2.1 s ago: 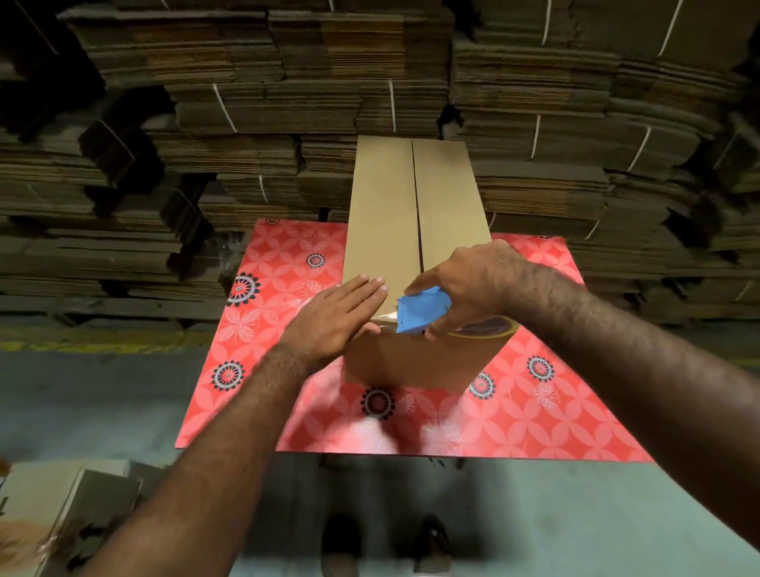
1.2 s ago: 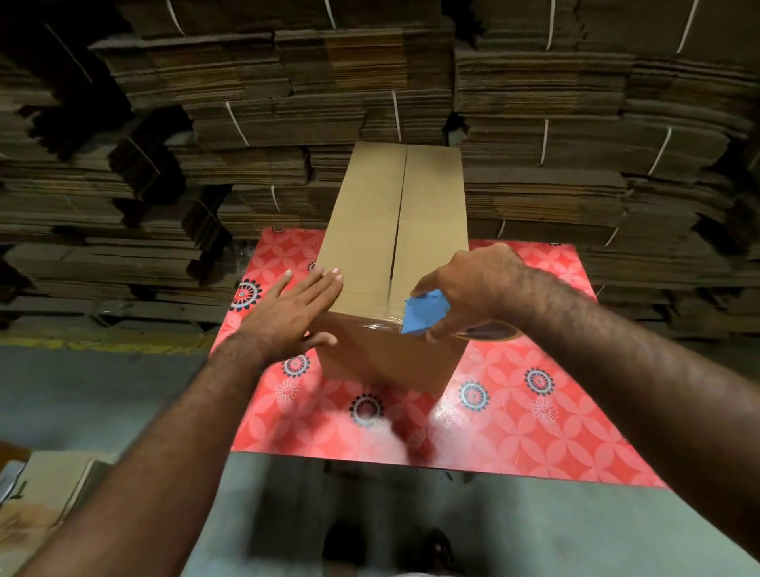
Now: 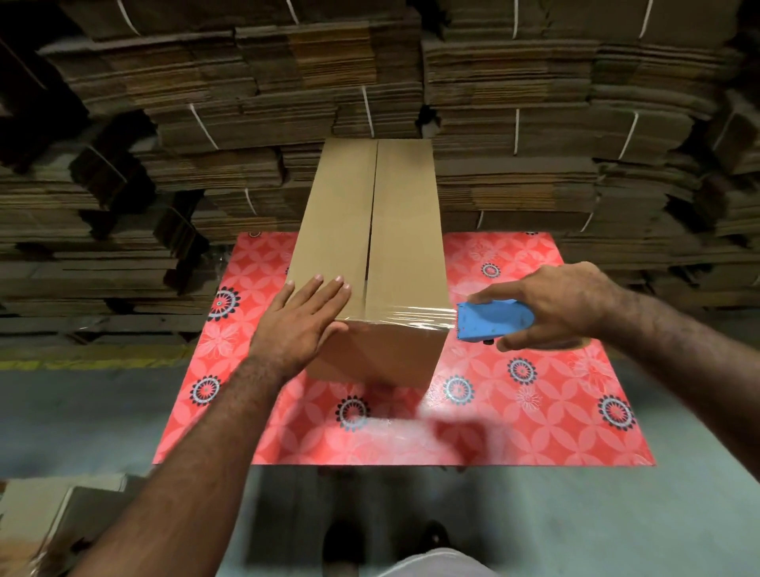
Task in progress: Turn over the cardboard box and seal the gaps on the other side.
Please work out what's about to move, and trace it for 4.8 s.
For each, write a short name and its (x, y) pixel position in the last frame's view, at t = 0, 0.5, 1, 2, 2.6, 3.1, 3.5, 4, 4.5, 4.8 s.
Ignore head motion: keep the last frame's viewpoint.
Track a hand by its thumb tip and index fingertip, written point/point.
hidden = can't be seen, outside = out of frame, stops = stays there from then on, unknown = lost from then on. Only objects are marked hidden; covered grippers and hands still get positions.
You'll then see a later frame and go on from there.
blue tape dispenser: (511, 322) (502, 325) (517, 329) (504, 352) (514, 368) (511, 369) (511, 380) stops
left hand: (341, 323)/(341, 292) (385, 317)/(384, 276) (440, 326)/(452, 288) (439, 326)/(435, 290) (437, 324)/(437, 284) (436, 325)/(434, 285) (393, 326)/(398, 296) (383, 325)/(394, 292) (319, 326)/(331, 287) (299, 317)/(310, 286)
right hand: (488, 346)/(464, 290) (479, 344)/(463, 293) (503, 346)/(484, 293) (486, 367)/(483, 329) (503, 380)/(508, 349) (497, 380)/(512, 355) (432, 330)/(446, 304) (440, 316)/(454, 294) (432, 322)/(440, 300) (355, 341)/(352, 308)

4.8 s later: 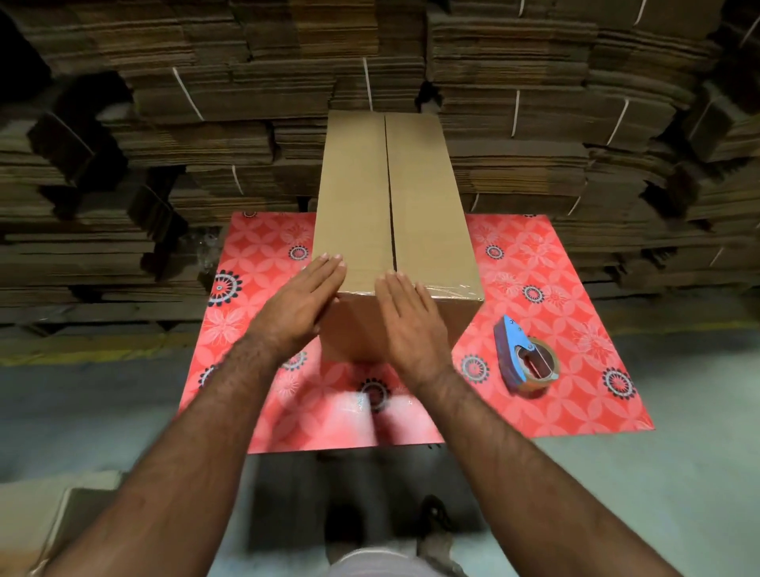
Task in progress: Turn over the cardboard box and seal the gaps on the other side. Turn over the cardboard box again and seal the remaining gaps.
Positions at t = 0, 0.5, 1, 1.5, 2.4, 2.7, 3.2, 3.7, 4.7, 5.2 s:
left hand: (331, 298)/(341, 265) (326, 296)/(333, 261) (330, 289)/(339, 258) (322, 292)/(337, 258) (319, 294)/(333, 255) (312, 294)/(330, 256) (308, 293)/(329, 250) (320, 291)/(332, 256) (362, 204)/(320, 199) (359, 204)/(315, 181)
right hand: (395, 321)/(386, 288) (361, 308)/(366, 309) (421, 294)/(428, 297) (421, 322)/(420, 275) (429, 298)/(429, 277) (388, 302)/(375, 276) (428, 302)/(417, 274) (427, 298)/(407, 271) (434, 232)/(441, 215) (376, 279)/(379, 270)

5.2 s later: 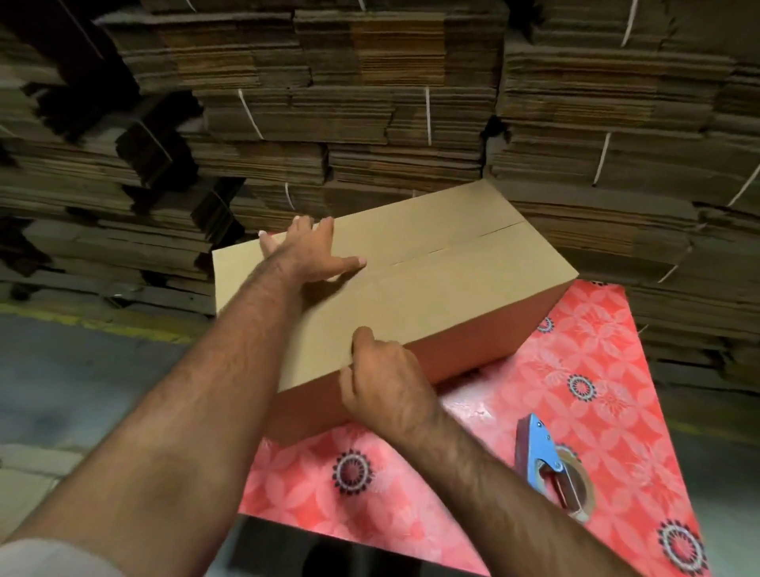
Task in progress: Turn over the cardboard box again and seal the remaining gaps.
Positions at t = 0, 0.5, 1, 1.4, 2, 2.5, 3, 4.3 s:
brown cardboard box: (392, 297) (387, 298) (341, 279) (401, 315) (399, 334) (407, 327) stops
blue tape dispenser: (551, 468) (551, 468) (551, 468) (551, 468) (551, 468) (554, 473) (623, 438) (393, 415)
left hand: (365, 260)/(327, 226) (447, 379)/(374, 338) (323, 268)/(278, 264) (375, 263)/(352, 243) (342, 393)/(335, 337) (351, 368)/(343, 345) (482, 403)/(480, 411) (346, 359)/(344, 369)
right hand: (348, 365)/(359, 352) (363, 234)/(375, 203) (391, 229)/(401, 198) (463, 328)/(478, 311) (441, 408)/(480, 375) (524, 487)/(559, 472) (633, 459)/(627, 409) (378, 450)/(398, 360)

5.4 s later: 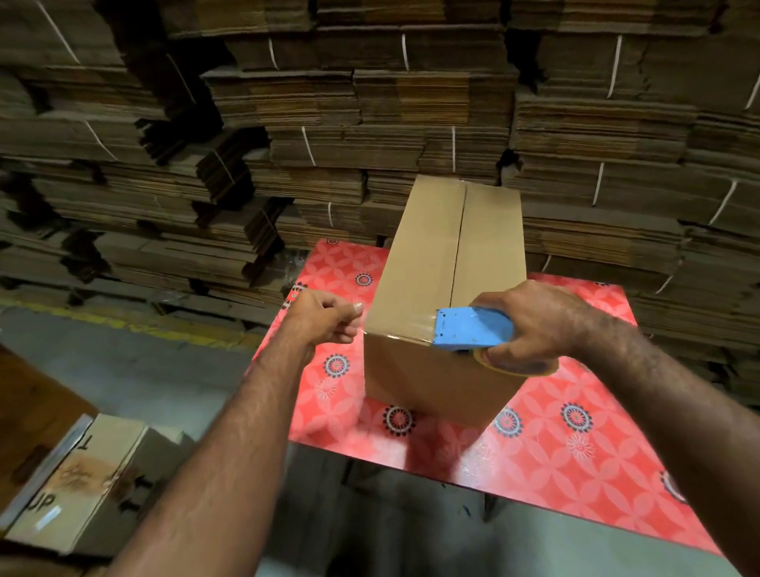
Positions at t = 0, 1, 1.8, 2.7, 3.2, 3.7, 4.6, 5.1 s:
blue tape dispenser: (487, 334) (470, 339) (463, 341) (516, 354) (522, 351) (585, 369) (597, 376) (591, 382)
left hand: (360, 307)/(352, 317) (360, 326)/(352, 314) (383, 341)/(372, 310) (403, 343)/(418, 313) (466, 331)/(473, 303) (460, 333)/(463, 308) (486, 384)/(519, 354) (503, 374)/(521, 356)
right hand: (483, 350)/(475, 310) (461, 350)/(458, 317) (451, 356)/(453, 316) (497, 363)/(485, 313) (501, 366)/(494, 316) (553, 383)/(538, 322) (576, 394)/(562, 331) (568, 396)/(562, 340)

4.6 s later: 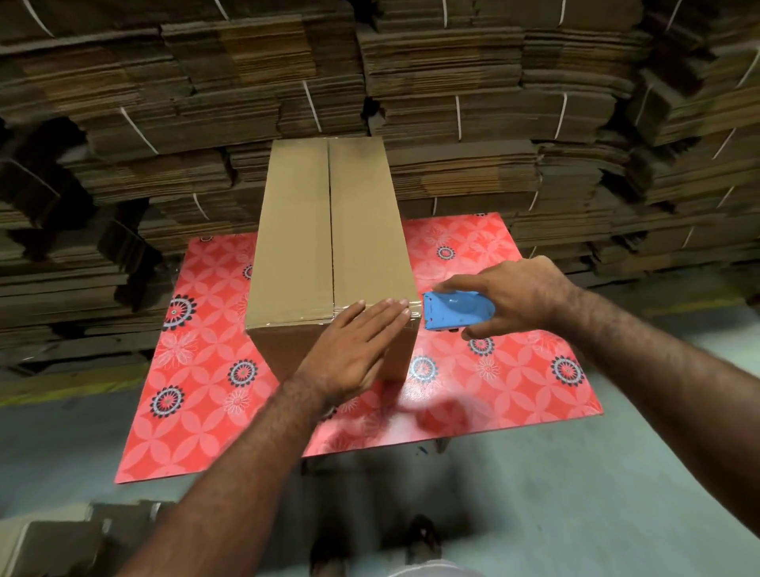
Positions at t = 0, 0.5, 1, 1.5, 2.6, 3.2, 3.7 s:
blue tape dispenser: (470, 312) (469, 318) (466, 325) (489, 343) (482, 365) stops
left hand: (381, 350)/(403, 311) (392, 336)/(406, 312) (392, 335)/(407, 313) (397, 324)/(405, 310) (332, 352)/(363, 310) (257, 356)/(280, 313) (258, 349)/(281, 311)
right hand: (456, 335)/(434, 278) (452, 338)/(438, 285) (448, 343)/(462, 304) (473, 354)/(484, 317) (414, 317)/(422, 297) (365, 338)/(367, 308) (384, 331)/(393, 304)

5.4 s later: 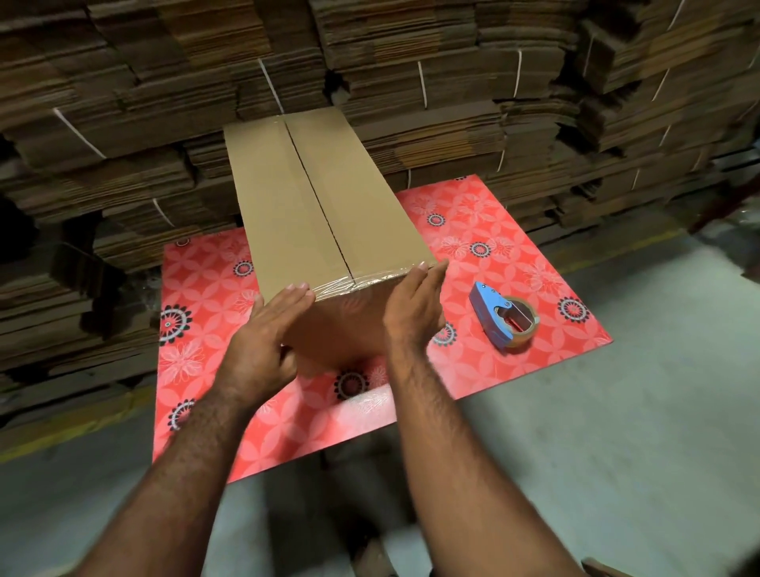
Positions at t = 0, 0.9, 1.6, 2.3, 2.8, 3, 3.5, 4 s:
left hand: (277, 352)/(310, 291) (277, 351)/(306, 292) (342, 299)/(335, 276) (272, 319)/(265, 296) (250, 339)/(267, 294) (297, 310)/(293, 284) (260, 338)/(278, 291) (277, 316)/(254, 301)
right hand: (426, 259)/(444, 253) (408, 285)/(405, 259) (408, 275)/(398, 262) (412, 277)/(400, 260) (413, 276)/(398, 261) (358, 293)/(352, 274) (402, 278)/(392, 262) (432, 259)/(428, 252)

